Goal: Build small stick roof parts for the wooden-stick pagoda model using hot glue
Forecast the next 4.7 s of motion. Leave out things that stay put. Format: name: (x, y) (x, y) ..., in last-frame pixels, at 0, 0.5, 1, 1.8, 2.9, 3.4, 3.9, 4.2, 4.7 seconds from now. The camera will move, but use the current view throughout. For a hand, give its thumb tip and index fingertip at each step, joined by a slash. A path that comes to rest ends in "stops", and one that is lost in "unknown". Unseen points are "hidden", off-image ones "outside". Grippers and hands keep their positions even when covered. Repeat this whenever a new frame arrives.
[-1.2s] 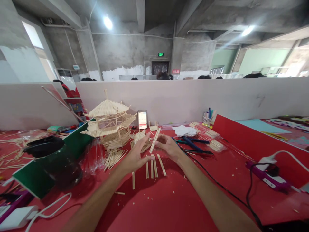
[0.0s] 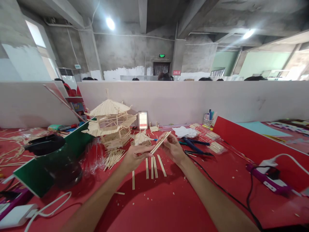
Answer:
left hand: (153, 154)/(157, 148) (152, 152)/(154, 149) (151, 150)/(154, 147) (150, 145)/(152, 143) (152, 150)/(156, 146) (152, 150)/(155, 146) (153, 146)/(155, 145) (152, 144)/(154, 147) (150, 145)/(151, 148)
right hand: (164, 140)/(162, 138) (163, 140)/(161, 139) (163, 138)/(161, 138) (158, 138)/(158, 136) (162, 141)/(161, 139) (158, 142)/(160, 142) (156, 141)/(156, 139) (154, 140)/(155, 139) (154, 139)/(153, 138)

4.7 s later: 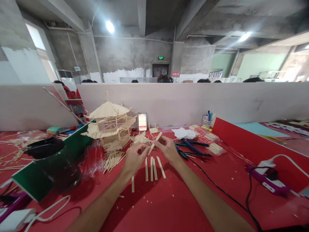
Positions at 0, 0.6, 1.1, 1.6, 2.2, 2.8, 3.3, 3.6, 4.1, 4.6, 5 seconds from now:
glued wooden stick bundle: (155, 143) (158, 148) (168, 165) (170, 173) stops
flat wooden stick strip: (133, 184) (133, 184) (133, 184) (131, 179) (142, 158) (149, 154) (152, 150) (153, 147) (149, 147) (149, 150) (149, 151)
flat wooden stick strip: (178, 166) (178, 166) (178, 166) (177, 165) (167, 146) (152, 151) (172, 164) (171, 171) stops
left hand: (149, 147)/(150, 150) (134, 139)/(133, 145) (135, 163)/(130, 166) (132, 173)/(127, 177) (147, 153)/(143, 155) (153, 151)/(148, 151) (149, 146)/(147, 146) (149, 145)/(149, 145) (148, 148)/(150, 150) (149, 150)/(150, 155) (149, 153)/(150, 157)
right hand: (153, 141)/(153, 140) (156, 145)/(155, 141) (166, 163)/(164, 159) (173, 159)/(175, 161) (165, 146)/(166, 146) (150, 151)/(151, 147) (171, 158)/(168, 154) (154, 152)/(149, 149) (153, 149)/(153, 151) (153, 152)/(156, 158) (153, 153)/(154, 159)

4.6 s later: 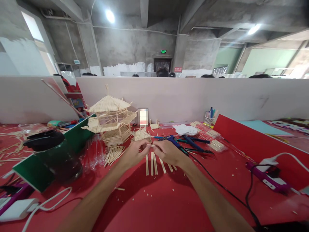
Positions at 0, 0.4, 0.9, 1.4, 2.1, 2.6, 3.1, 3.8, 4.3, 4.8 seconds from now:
left hand: (150, 145)/(151, 150) (149, 148)/(150, 152) (149, 146)/(148, 151) (148, 152)/(150, 155) (147, 152)/(149, 155) (147, 153)/(150, 157) (149, 150)/(151, 151) (151, 150)/(150, 149) (148, 144)/(150, 145) (138, 135)/(140, 137)
right hand: (154, 147)/(156, 154) (153, 149)/(155, 154) (152, 149)/(154, 155) (152, 151)/(152, 156) (151, 151)/(155, 158) (151, 153)/(154, 159) (152, 150)/(155, 157) (152, 149)/(157, 156) (152, 143)/(155, 152) (151, 142)/(149, 150)

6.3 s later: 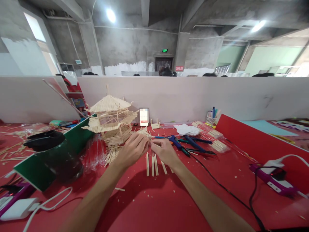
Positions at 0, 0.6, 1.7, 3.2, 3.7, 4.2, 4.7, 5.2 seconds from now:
flat wooden stick strip: (151, 141) (148, 142) (147, 146) (149, 145) (149, 146) (154, 138) (151, 143) (153, 145)
left hand: (148, 144)/(148, 145) (125, 130)/(127, 133) (146, 148)/(148, 150) (145, 147)/(147, 148) (146, 149)/(147, 152) (124, 127)/(126, 130) (134, 156)/(134, 159) (150, 156)/(147, 128)
right hand: (151, 144)/(152, 154) (151, 144)/(147, 148) (150, 149)/(152, 159) (152, 150)/(156, 158) (151, 151)/(152, 158) (156, 141)/(153, 147) (149, 143)/(150, 145) (151, 143)/(151, 143)

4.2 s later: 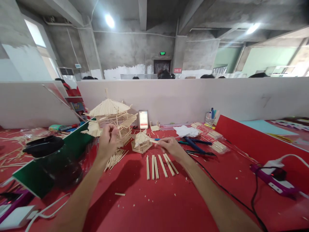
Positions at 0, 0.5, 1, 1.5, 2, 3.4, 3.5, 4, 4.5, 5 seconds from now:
flat wooden stick strip: (154, 141) (150, 146) (152, 149) (151, 150) (145, 151) (139, 143) stops
blue hot glue gun: (177, 142) (177, 142) (177, 142) (177, 142) (171, 141) (166, 134) (165, 135) (164, 135) (164, 136) (164, 138)
left hand: (124, 131)/(125, 134) (134, 160)/(134, 163) (150, 160)/(146, 132) (153, 164)/(150, 135) (148, 161)/(148, 138) (139, 154)/(139, 129) stops
right hand: (155, 145)/(153, 150) (149, 146)/(149, 149) (151, 147)/(151, 147) (149, 148)/(148, 147) (174, 143)/(176, 140) (163, 136)/(161, 143) (162, 136)/(161, 145) (161, 137)/(163, 147) (161, 138)/(166, 148) (161, 140)/(162, 147)

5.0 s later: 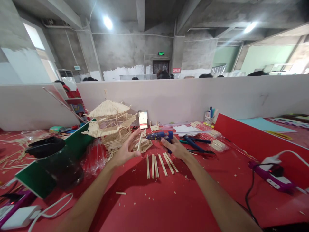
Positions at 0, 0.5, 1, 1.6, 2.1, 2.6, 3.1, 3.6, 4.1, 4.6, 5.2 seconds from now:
flat wooden stick strip: (140, 142) (140, 142) (140, 141) (140, 141) (141, 142) (142, 143) (142, 144) (142, 143) (143, 144) (144, 144) (145, 146)
flat wooden stick strip: (172, 162) (172, 162) (172, 162) (172, 162) (172, 162) (172, 162) (172, 162) (172, 162) (172, 162) (173, 163) (160, 142)
blue hot glue gun: (162, 136) (161, 137) (161, 139) (161, 140) (164, 135) (168, 130) (166, 134) (170, 134) (171, 141) stops
left hand: (140, 153)/(141, 129) (141, 153)/(141, 128) (141, 153)/(141, 128) (142, 153)/(141, 129) (143, 153)/(141, 128) (142, 155)/(142, 129) (143, 156)/(142, 130) (143, 154)/(141, 130) (145, 155)/(143, 131) (145, 156)/(144, 133) (148, 159)/(145, 132)
right hand: (161, 139)/(161, 146) (159, 140)/(164, 148) (159, 142)/(164, 149) (159, 143)/(162, 148) (163, 137)/(161, 145) (166, 140)/(170, 139) (165, 145)/(167, 142) (171, 141)/(172, 140) (172, 146)/(175, 142) (172, 162)/(173, 162) (159, 143)/(161, 141)

